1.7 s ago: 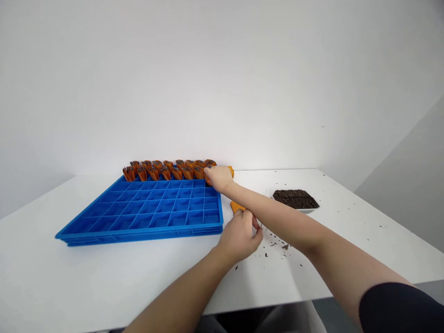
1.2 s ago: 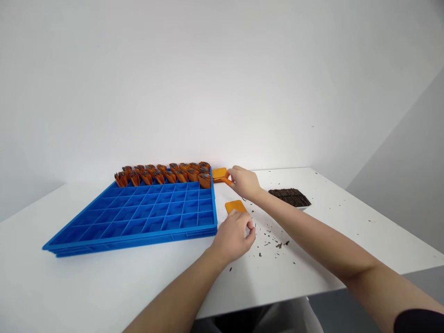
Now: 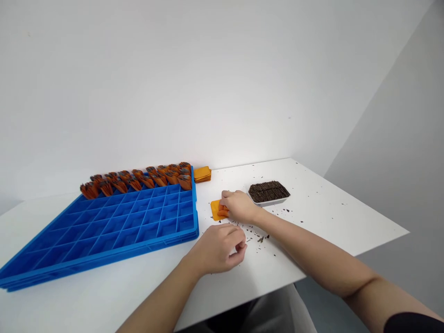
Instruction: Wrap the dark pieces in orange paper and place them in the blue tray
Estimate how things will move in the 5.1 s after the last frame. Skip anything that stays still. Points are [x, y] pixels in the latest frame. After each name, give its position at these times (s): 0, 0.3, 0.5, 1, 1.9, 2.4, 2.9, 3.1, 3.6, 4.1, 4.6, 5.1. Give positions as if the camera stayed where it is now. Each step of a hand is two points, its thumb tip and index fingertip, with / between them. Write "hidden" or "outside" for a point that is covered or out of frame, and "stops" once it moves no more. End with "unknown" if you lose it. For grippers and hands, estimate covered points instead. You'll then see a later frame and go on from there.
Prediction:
left hand: [239, 247]/[240, 250] [240, 247]/[239, 252] [239, 247]/[240, 251] [216, 205]/[213, 205] [226, 209]/[229, 208] [222, 213]/[215, 223] [220, 217]/[223, 211] [218, 216]/[222, 208] [227, 208]/[221, 201] [226, 208]/[220, 199] [227, 209]/[222, 202] [228, 211]/[224, 204]
right hand: [226, 209]/[225, 210] [224, 203]/[226, 197] [229, 206]/[228, 199] [225, 196]/[228, 195] [237, 190]/[239, 185] [258, 180]/[265, 181] [254, 187]/[260, 184] [254, 186]/[259, 184] [256, 184]/[257, 186] [256, 179]/[259, 183] [261, 174]/[260, 178] [266, 175]/[263, 179]

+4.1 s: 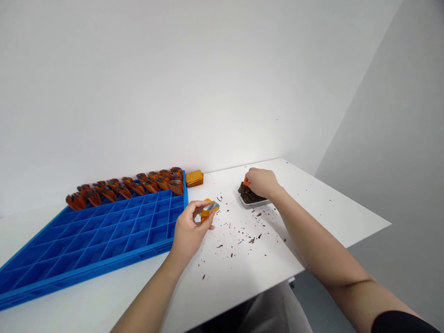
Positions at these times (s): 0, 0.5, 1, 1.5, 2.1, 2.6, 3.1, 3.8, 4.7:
dark flat square piece: [246, 189] [245, 186] [248, 187] [248, 187] [223, 191] [215, 202] [212, 206] [207, 204] [206, 204]
left hand: [215, 212]/[210, 204] [216, 213]/[211, 206] [217, 215]/[214, 208] [219, 216]/[214, 208] [219, 217]/[213, 209] [219, 216]/[212, 208] [216, 214]/[210, 213] [215, 212]/[210, 210] [211, 213]/[208, 208]
right hand: [246, 181]/[249, 184] [251, 176]/[250, 180] [255, 177]/[253, 181] [256, 177]/[254, 180] [229, 183]/[229, 186] [221, 194]/[220, 196] [213, 204]/[220, 205] [214, 211]/[213, 205] [211, 211]/[210, 202]

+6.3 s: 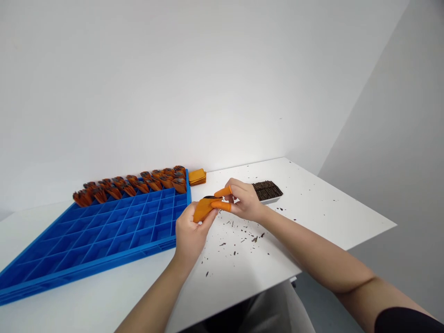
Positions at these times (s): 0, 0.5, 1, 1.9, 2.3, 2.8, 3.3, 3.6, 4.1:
orange paper wrapper: [204, 209] [207, 212] [203, 214] [207, 216] [206, 214] [173, 184] [166, 190] stops
left hand: [216, 208]/[209, 206] [218, 211]/[206, 217] [211, 211]/[205, 210] [208, 213]/[207, 215] [213, 211]/[206, 211] [221, 223]/[219, 220] [222, 226]/[220, 226] [221, 228]/[220, 228] [228, 235]/[227, 237]
right hand: [215, 206]/[218, 197] [215, 211]/[216, 202] [214, 213]/[216, 203] [209, 218]/[217, 210] [212, 211]/[216, 207] [174, 177]/[183, 178] [165, 188]/[168, 184] [164, 188]/[165, 181] [199, 186]/[207, 188]

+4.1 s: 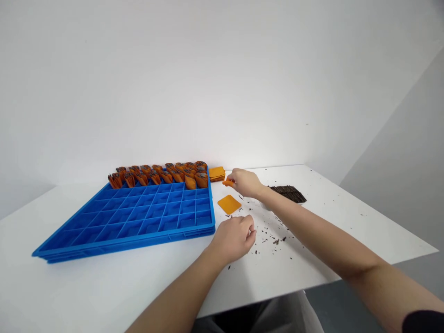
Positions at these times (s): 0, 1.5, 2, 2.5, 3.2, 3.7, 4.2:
orange paper wrapper: [229, 204] [231, 203] [238, 208] [235, 207] [240, 200] [236, 210] [238, 214]
left hand: [251, 232]/[250, 234] [244, 203]/[243, 206] [248, 206]/[249, 213] [248, 205]/[245, 211] [241, 198]/[237, 198] [246, 205]/[245, 204] [254, 214]/[259, 212]
right hand: [224, 181]/[229, 185] [242, 199]/[247, 200] [258, 179]/[265, 182] [258, 203]/[256, 202] [257, 214]/[257, 206] [254, 216]/[255, 212] [253, 214]/[254, 211]

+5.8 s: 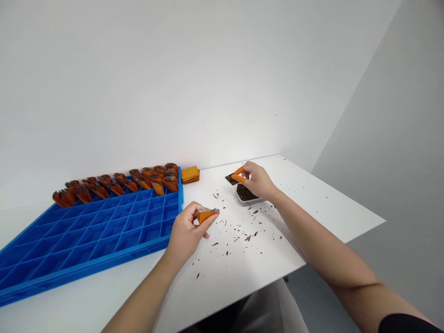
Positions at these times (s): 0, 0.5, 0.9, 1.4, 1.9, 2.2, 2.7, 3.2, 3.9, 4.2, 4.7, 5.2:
dark flat square piece: [232, 179] [215, 206] [214, 206] [213, 208] [211, 207] [206, 209] [208, 209] [208, 209] [207, 213] [209, 215] [207, 210] hidden
left hand: [217, 213]/[209, 217] [218, 217]/[206, 209] [220, 217]/[207, 207] [219, 216]/[209, 208] [219, 215]/[208, 208] [219, 214]/[207, 207] [219, 217]/[208, 212] [219, 219]/[209, 218] [216, 221]/[209, 217] [214, 219]/[208, 213] [214, 218]/[210, 218] [212, 216]/[209, 217]
right hand: [233, 176]/[235, 177] [222, 203]/[222, 200] [220, 201]/[220, 198] [221, 204]/[223, 201] [217, 201]/[217, 199] [213, 206]/[214, 203] [216, 212]/[214, 203] [214, 220]/[218, 210] [213, 220]/[217, 212] [216, 215]/[218, 213] [212, 223]/[214, 210] [213, 218]/[214, 210]

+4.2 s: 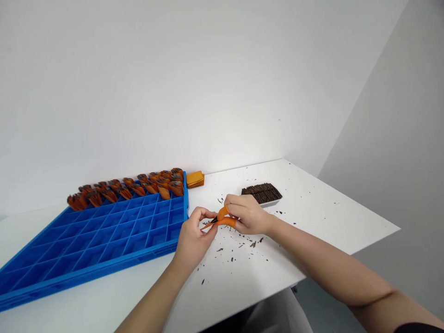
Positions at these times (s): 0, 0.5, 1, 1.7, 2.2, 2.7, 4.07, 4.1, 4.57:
orange paper wrapper: [210, 223] [210, 222] [210, 221] [211, 223] [205, 192] [164, 187] [171, 189] [177, 191] [177, 191]
left hand: [219, 224]/[213, 218] [219, 223]/[215, 223] [217, 221]/[214, 222] [218, 222]/[214, 224] [216, 223]/[211, 217] [216, 231]/[215, 230] [218, 233]/[215, 234] [218, 233]/[216, 235] [222, 231]/[219, 234]
right hand: [222, 220]/[223, 218] [217, 227]/[219, 215] [219, 223]/[219, 215] [219, 222]/[220, 215] [210, 190]/[213, 191] [158, 188]/[159, 188] [161, 188]/[166, 182] [162, 186]/[168, 181] [231, 173]/[230, 178]

